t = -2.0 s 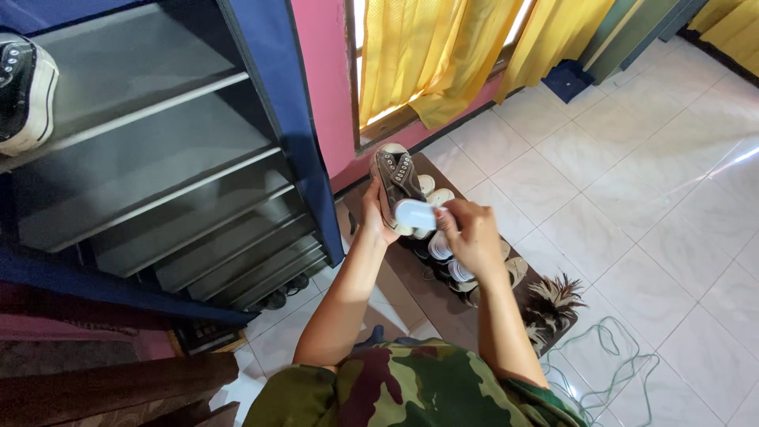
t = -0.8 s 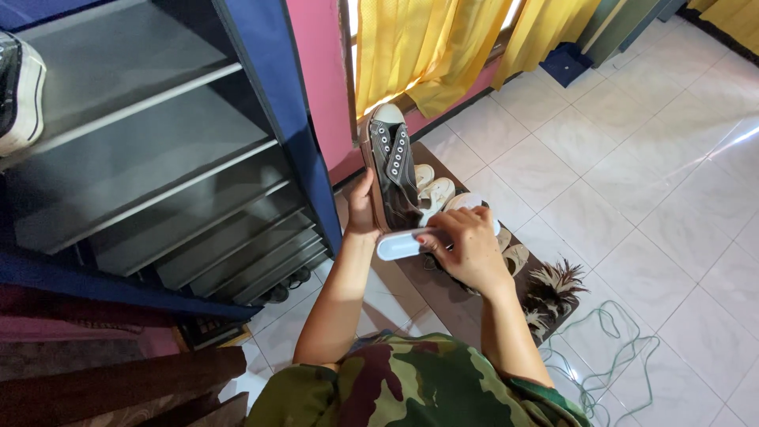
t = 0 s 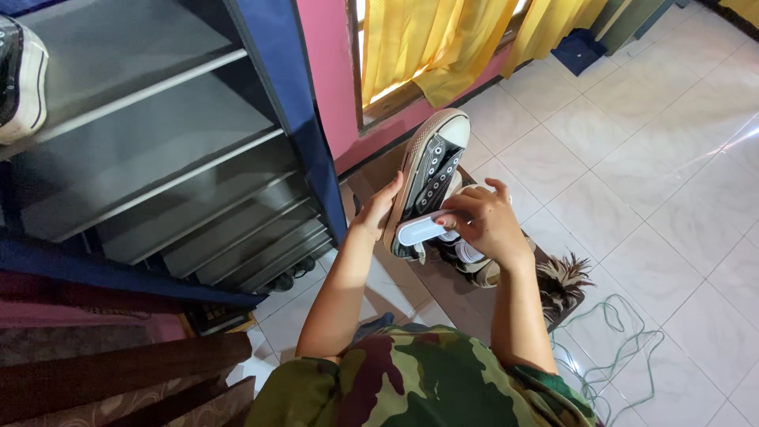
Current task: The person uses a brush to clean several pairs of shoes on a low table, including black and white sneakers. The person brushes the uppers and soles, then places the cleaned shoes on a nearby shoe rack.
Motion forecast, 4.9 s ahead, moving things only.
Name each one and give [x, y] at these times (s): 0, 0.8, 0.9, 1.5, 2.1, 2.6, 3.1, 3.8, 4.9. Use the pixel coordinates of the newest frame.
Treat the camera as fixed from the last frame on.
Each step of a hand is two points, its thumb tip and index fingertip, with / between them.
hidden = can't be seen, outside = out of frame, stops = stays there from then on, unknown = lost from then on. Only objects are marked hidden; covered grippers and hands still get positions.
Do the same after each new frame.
pale blue shoe brush: [427, 227] [431, 212] [411, 236] [457, 172] [452, 174] [420, 202] [400, 227] [435, 214] [402, 233]
black sneaker without laces: [427, 180] [426, 192] [430, 192] [420, 207] [422, 208] [407, 187] [392, 179] [382, 181] [397, 193]
left hand: [398, 173]/[423, 176] [398, 182]/[422, 188] [398, 183]/[422, 177] [394, 186]/[415, 186] [399, 190]/[421, 193] [376, 174]/[407, 176] [360, 167]/[403, 172] [358, 163]/[385, 157] [376, 175]/[397, 170]
right hand: [437, 222]/[442, 211] [440, 212]/[445, 203] [419, 232]/[426, 220] [473, 171]/[482, 169] [465, 174]/[476, 174] [435, 205]/[440, 201] [413, 223]/[418, 216] [449, 210]/[458, 201] [413, 230]/[423, 220]

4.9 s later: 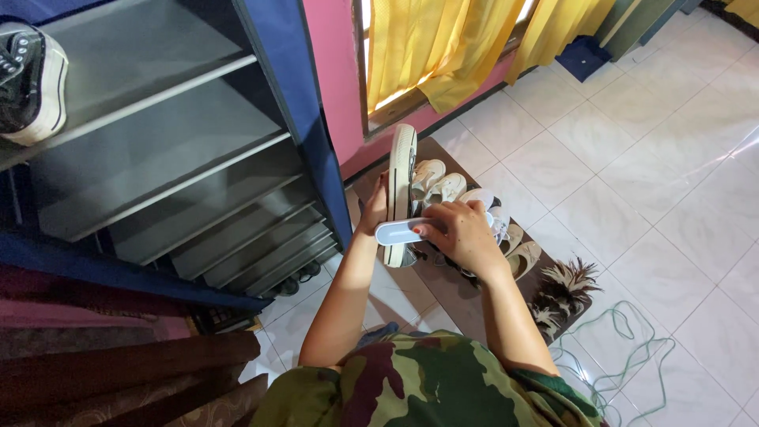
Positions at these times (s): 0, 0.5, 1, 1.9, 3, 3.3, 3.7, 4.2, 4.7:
pale blue shoe brush: [406, 231] [435, 184] [469, 167] [441, 185] [461, 173] [464, 177] [433, 188] [433, 181] [437, 191]
black sneaker without laces: [402, 193] [412, 206] [417, 215] [418, 225] [409, 239] [411, 235] [399, 214] [416, 220] [420, 222]
left hand: [381, 176]/[402, 171] [395, 185]/[417, 177] [427, 229]/[423, 189] [403, 212]/[412, 198] [403, 218]/[415, 192] [408, 214]/[413, 189] [389, 184]/[408, 187] [395, 187]/[422, 191] [412, 197]/[431, 208]
right hand: [417, 228]/[427, 219] [441, 193]/[450, 191] [481, 168]/[490, 173] [448, 191]/[458, 186] [482, 169]/[478, 181] [482, 176]/[482, 183] [446, 189]/[445, 191] [447, 179]/[449, 182] [450, 188]/[456, 183]

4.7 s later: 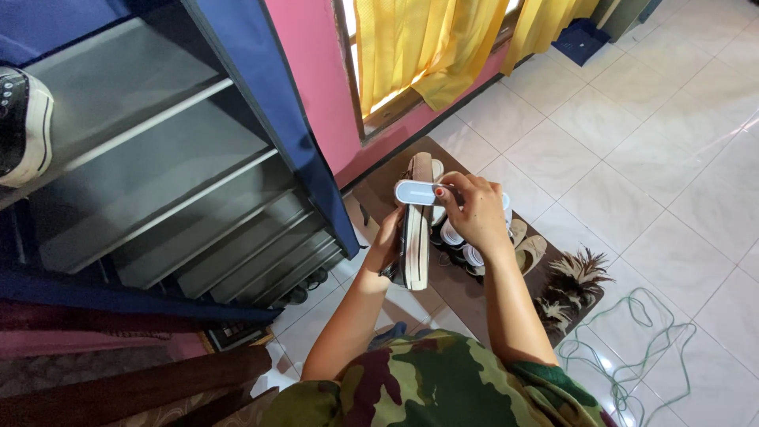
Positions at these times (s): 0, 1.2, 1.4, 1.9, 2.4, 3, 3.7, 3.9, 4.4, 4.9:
pale blue shoe brush: [423, 193] [406, 256] [410, 252] [423, 233] [425, 236] [415, 235] [417, 220] [432, 199] [445, 181] [447, 176]
black sneaker without laces: [414, 223] [384, 200] [388, 198] [381, 200] [402, 207] [414, 213] [415, 227] [410, 225] stops
left hand: [404, 200]/[424, 209] [363, 183]/[394, 183] [360, 186]/[389, 180] [346, 185]/[380, 178] [369, 190]/[397, 185] [383, 192]/[404, 189] [387, 204]/[402, 201] [382, 203]/[403, 204] [387, 209]/[408, 211] [380, 207]/[402, 206]
right hand: [435, 189]/[442, 183] [418, 248]/[418, 240] [422, 244]/[421, 235] [427, 230]/[432, 229] [434, 226]/[441, 226] [425, 230]/[436, 217] [433, 207]/[447, 201] [439, 200]/[454, 195] [451, 185]/[464, 181] [462, 173]/[474, 175]

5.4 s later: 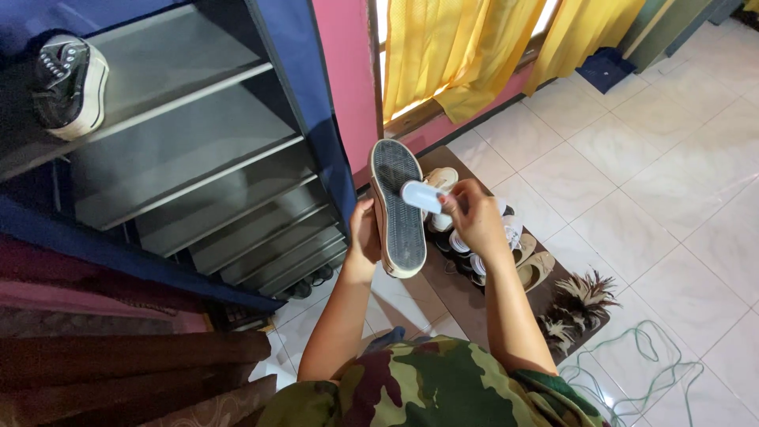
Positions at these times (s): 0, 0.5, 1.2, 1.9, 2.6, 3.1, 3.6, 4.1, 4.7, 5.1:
pale blue shoe brush: [428, 198] [388, 235] [320, 213] [213, 220] [71, 160] [47, 118] [2, 110] [11, 108] [21, 117] [69, 125]
black sneaker without laces: [397, 208] [365, 206] [284, 206] [120, 210] outside outside outside outside outside outside
black sneaker with white sole: [70, 87] [70, 87] [70, 87] [70, 87] [70, 87] [70, 87] [64, 95] [57, 97] [35, 98] [18, 98]
left hand: [369, 197]/[394, 191] [333, 200]/[370, 188] [290, 226]/[264, 202] [151, 256]/[107, 233] outside [25, 190]/outside outside outside outside [15, 159]/outside
right hand: [444, 192]/[456, 190] [400, 227]/[410, 222] [316, 241]/[315, 225] [205, 254]/[199, 233] [73, 189]/[68, 178] [40, 144]/[66, 135] [15, 136]/[11, 86] [41, 129]/[25, 88] [61, 138]/[49, 110] [96, 137]/[85, 118]

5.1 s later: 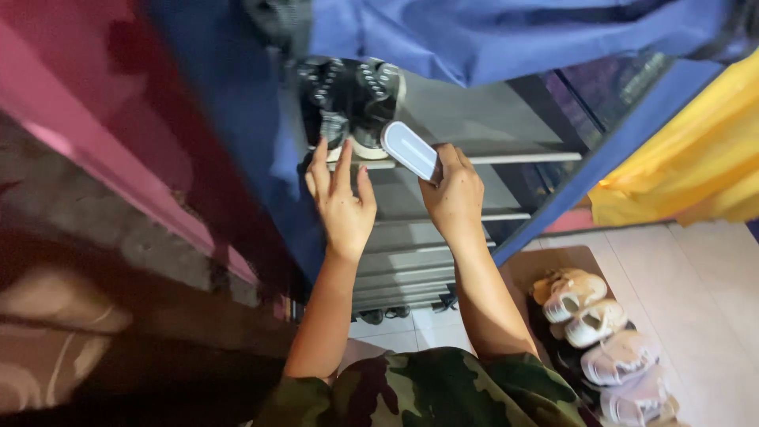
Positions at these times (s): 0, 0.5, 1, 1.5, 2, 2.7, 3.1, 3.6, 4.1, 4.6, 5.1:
pale blue shoe brush: [413, 153] [525, 248] [694, 355] [732, 406] [655, 380] [711, 382] outside outside [749, 413] [755, 414] outside
white sneaker with star logo: [619, 357] [619, 357] [619, 357] [619, 357] [630, 360] [618, 377] [650, 368] [648, 364] [638, 351] [640, 339] [641, 319]
left hand: [363, 168]/[349, 142] [470, 213]/[476, 201] [640, 316]/[653, 308] [723, 394]/[734, 388] [657, 387]/[663, 378] [661, 383]/[664, 372] [666, 368]/[659, 354] [673, 347]/[669, 344] [732, 382]/[737, 383] [693, 354]/[705, 343] [681, 336]/[713, 356]
right hand: [426, 171]/[432, 154] [527, 266]/[545, 248] [680, 375]/[708, 371] [723, 422]/[742, 422] [652, 394]/[662, 395] [703, 397]/[725, 395] outside outside outside outside outside

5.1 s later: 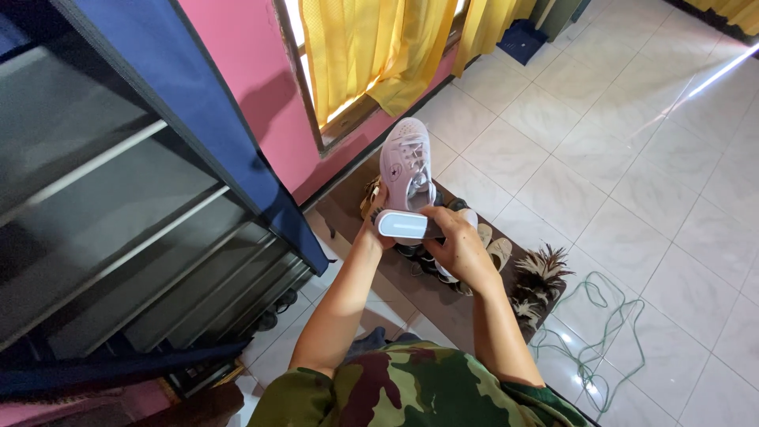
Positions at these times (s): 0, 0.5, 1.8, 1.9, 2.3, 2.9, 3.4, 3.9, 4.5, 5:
pale blue shoe brush: [409, 225] [414, 210] [418, 222] [398, 251] [409, 232] [399, 229] [386, 248] [409, 226] [391, 261] [394, 248]
white sneaker with star logo: [407, 176] [396, 178] [386, 187] [381, 186] [382, 190] [382, 192] [373, 198] [370, 193] [370, 196] [379, 191]
left hand: [380, 180]/[412, 178] [369, 182]/[403, 181] [359, 192]/[385, 185] [356, 190]/[383, 185] [356, 187]/[390, 183] [356, 186]/[388, 180] [349, 185]/[373, 178] [353, 190]/[366, 183] [360, 194]/[378, 181] [346, 185]/[375, 174]
right hand: [426, 240]/[424, 212] [435, 228]/[434, 183] [436, 240]/[438, 206] [422, 268]/[414, 231] [425, 257]/[421, 221] [426, 238]/[422, 210] [408, 263]/[397, 236] [421, 249]/[418, 221] [414, 276]/[397, 251] [412, 268]/[401, 243]

